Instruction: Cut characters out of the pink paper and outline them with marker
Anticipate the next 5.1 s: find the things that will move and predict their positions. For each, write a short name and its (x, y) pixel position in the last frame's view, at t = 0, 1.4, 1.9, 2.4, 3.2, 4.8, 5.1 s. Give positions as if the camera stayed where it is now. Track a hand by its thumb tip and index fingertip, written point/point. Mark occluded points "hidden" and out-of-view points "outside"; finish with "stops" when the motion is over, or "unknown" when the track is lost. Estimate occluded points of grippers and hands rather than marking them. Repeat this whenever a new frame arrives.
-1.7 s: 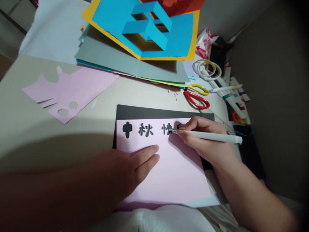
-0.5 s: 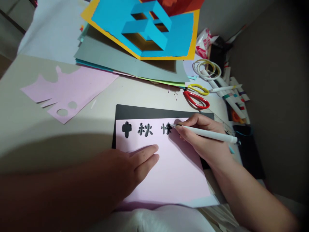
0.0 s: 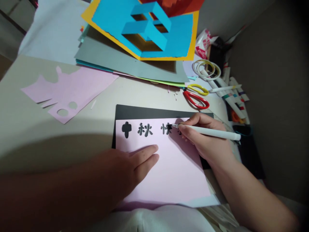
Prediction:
left hand: (128, 177)/(157, 158) (126, 171)/(157, 153) (124, 173)/(155, 159) (121, 173)/(154, 157) (122, 170)/(155, 154) (120, 173)/(154, 160) (129, 174)/(155, 162)
right hand: (179, 125)/(186, 131) (179, 134)/(187, 137) (180, 135)/(187, 137) (178, 130)/(185, 135) (179, 134)/(185, 137) (180, 132)/(189, 136) (176, 128)/(185, 133)

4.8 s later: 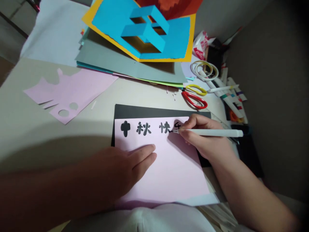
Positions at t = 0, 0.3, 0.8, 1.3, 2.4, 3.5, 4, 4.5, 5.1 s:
white marker pen: (209, 132) (204, 133) (195, 138) (219, 135) (201, 131) (197, 133) stops
pink paper with black characters: (160, 161) (159, 161) (156, 165) (155, 161) (143, 161) stops
black paper sheet: (161, 113) (161, 113) (161, 113) (158, 112) (151, 113) stops
left hand: (120, 172)/(153, 159) (129, 173)/(154, 161) (134, 173)/(154, 161) (117, 161)/(151, 151) (126, 173)/(152, 153) (123, 173)/(154, 149) (138, 186)/(154, 151) (143, 194)/(155, 149) (138, 179)/(153, 150)
right hand: (179, 131)/(187, 135) (175, 127)/(184, 133) (169, 130)/(175, 133) (188, 120)/(196, 128) (173, 124)/(184, 131) (171, 127)/(179, 133) (170, 128)/(177, 133) stops

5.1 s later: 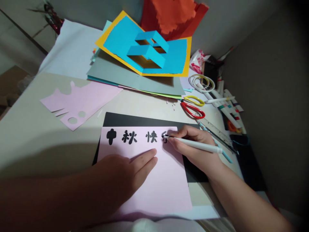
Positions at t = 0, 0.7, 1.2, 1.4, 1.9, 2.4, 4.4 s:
white marker pen: (194, 144) (194, 144) (194, 145) (194, 145) (196, 145) (202, 145) (198, 144)
left hand: (137, 187)/(153, 157) (145, 205)/(154, 158) (147, 206)/(155, 159) (145, 203)/(154, 158) (147, 213)/(154, 159) (146, 202)/(153, 160) (149, 212)/(156, 161)
right hand: (169, 138)/(174, 143) (169, 138)/(175, 142) (169, 139)/(174, 143) (169, 140)/(175, 144) (171, 140)/(177, 144) (176, 137)/(183, 142) (172, 137)/(180, 140)

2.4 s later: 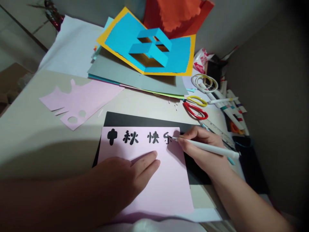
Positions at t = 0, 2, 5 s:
white marker pen: (206, 147) (202, 146) (200, 145)
left hand: (147, 204)/(155, 161) (150, 214)/(157, 162) (146, 207)/(156, 162)

